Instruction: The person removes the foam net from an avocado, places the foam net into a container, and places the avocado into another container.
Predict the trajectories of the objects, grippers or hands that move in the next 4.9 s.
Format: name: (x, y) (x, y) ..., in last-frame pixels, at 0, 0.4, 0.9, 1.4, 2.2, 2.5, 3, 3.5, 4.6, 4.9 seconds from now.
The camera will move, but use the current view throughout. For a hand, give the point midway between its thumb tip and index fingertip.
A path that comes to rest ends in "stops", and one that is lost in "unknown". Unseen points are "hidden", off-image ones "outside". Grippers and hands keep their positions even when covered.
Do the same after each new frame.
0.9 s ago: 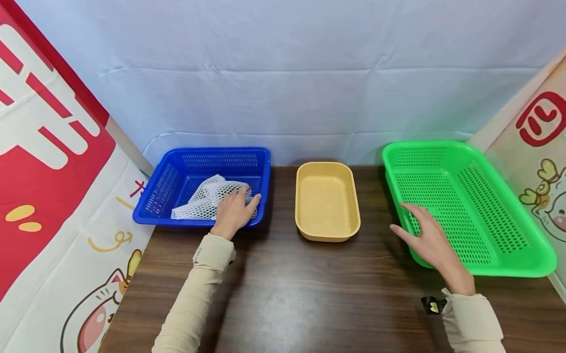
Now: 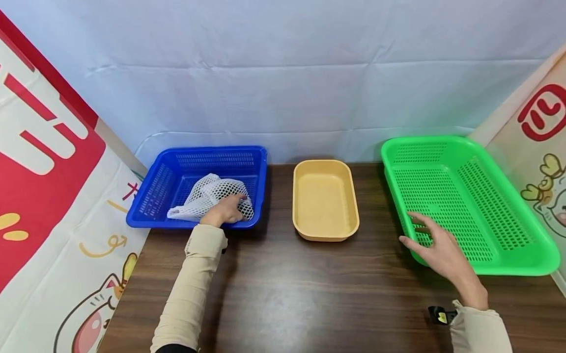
dark green avocado: (242, 209) (243, 210) (244, 210) (243, 210) (243, 210) (243, 209) (243, 207) (240, 201) (261, 202) (271, 208)
white foam net: (244, 208) (245, 209) (246, 209) (246, 208) (246, 208) (246, 208) (245, 206) (242, 201) (265, 201) (275, 208)
left hand: (254, 207) (255, 208) (255, 208) (255, 209) (255, 207) (254, 208) (253, 205) (252, 200) (273, 200) (283, 207)

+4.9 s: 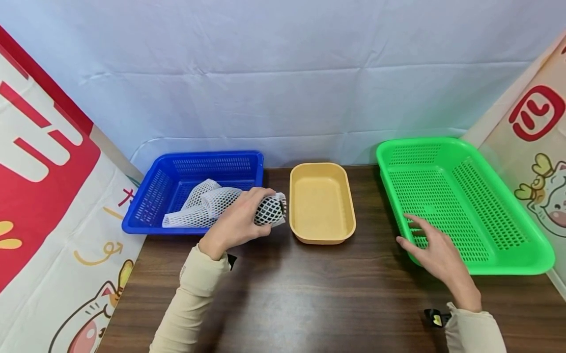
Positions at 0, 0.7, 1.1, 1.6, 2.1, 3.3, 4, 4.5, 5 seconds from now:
dark green avocado: (267, 211) (288, 233) (302, 248) (314, 262) (317, 272) (313, 273) (311, 277) (313, 275) (316, 274)
white foam net: (270, 210) (290, 233) (304, 248) (315, 262) (320, 272) (315, 273) (308, 277) stops
left hand: (279, 210) (301, 233) (314, 248) (324, 263) (330, 272) (325, 272) (308, 275) stops

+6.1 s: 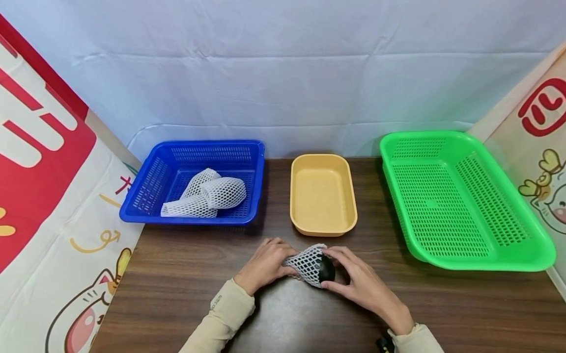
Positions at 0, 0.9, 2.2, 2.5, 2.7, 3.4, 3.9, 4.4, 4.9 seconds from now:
dark green avocado: (319, 267) (326, 269) (337, 263) (342, 255) (350, 247) (399, 225) (426, 221) (428, 224) (423, 226)
white foam net: (306, 265) (306, 265) (305, 255) (307, 245) (310, 238) (326, 225) (331, 221) stops
left hand: (307, 265) (305, 266) (300, 254) (301, 246) (303, 238) (316, 222) (320, 214) (322, 209) (327, 215)
right hand: (327, 267) (325, 270) (334, 261) (342, 253) (353, 244) (402, 225) (431, 219) (435, 219) (428, 217)

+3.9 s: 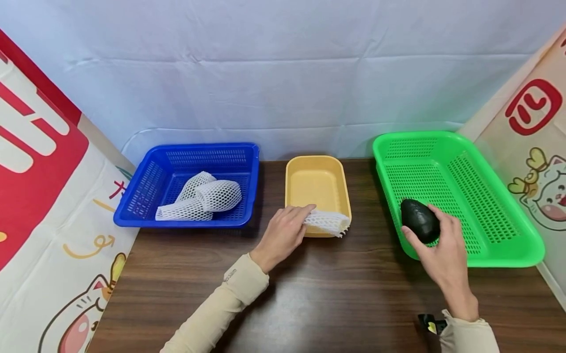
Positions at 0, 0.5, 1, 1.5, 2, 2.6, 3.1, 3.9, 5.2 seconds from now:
dark green avocado: (419, 220) (421, 222) (417, 225) (416, 228) (412, 231) (418, 237) stops
left hand: (315, 214) (317, 210) (322, 215) (322, 218) (326, 218) (324, 217) (319, 215) (295, 205) (256, 190)
right hand: (423, 218) (428, 218) (421, 216) (420, 221) (420, 224) (419, 222) (410, 226) (407, 231) (408, 231)

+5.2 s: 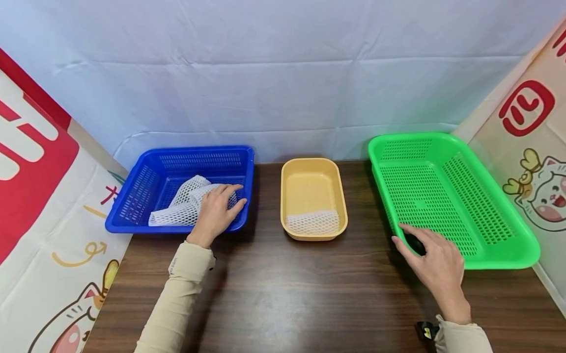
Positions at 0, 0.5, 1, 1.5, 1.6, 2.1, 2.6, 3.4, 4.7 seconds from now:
avocado in white foam net: (210, 198) (216, 197) (217, 194) (219, 195) (220, 196) (223, 197) (224, 200) (226, 201) (227, 193)
left hand: (251, 193) (242, 192) (231, 194) (227, 196) (229, 196) (232, 196) (233, 198) (236, 201) (237, 192)

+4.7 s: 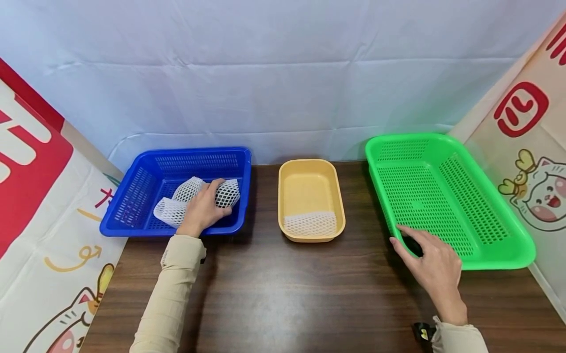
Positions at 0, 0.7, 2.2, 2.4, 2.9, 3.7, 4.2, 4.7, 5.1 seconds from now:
avocado in white foam net: (224, 195) (226, 191) (279, 225) (289, 239) (308, 258) (315, 276) (310, 273) stops
left hand: (234, 193) (236, 189) (291, 226) (301, 238) (316, 260) (323, 276) (315, 273) (311, 271) (308, 271)

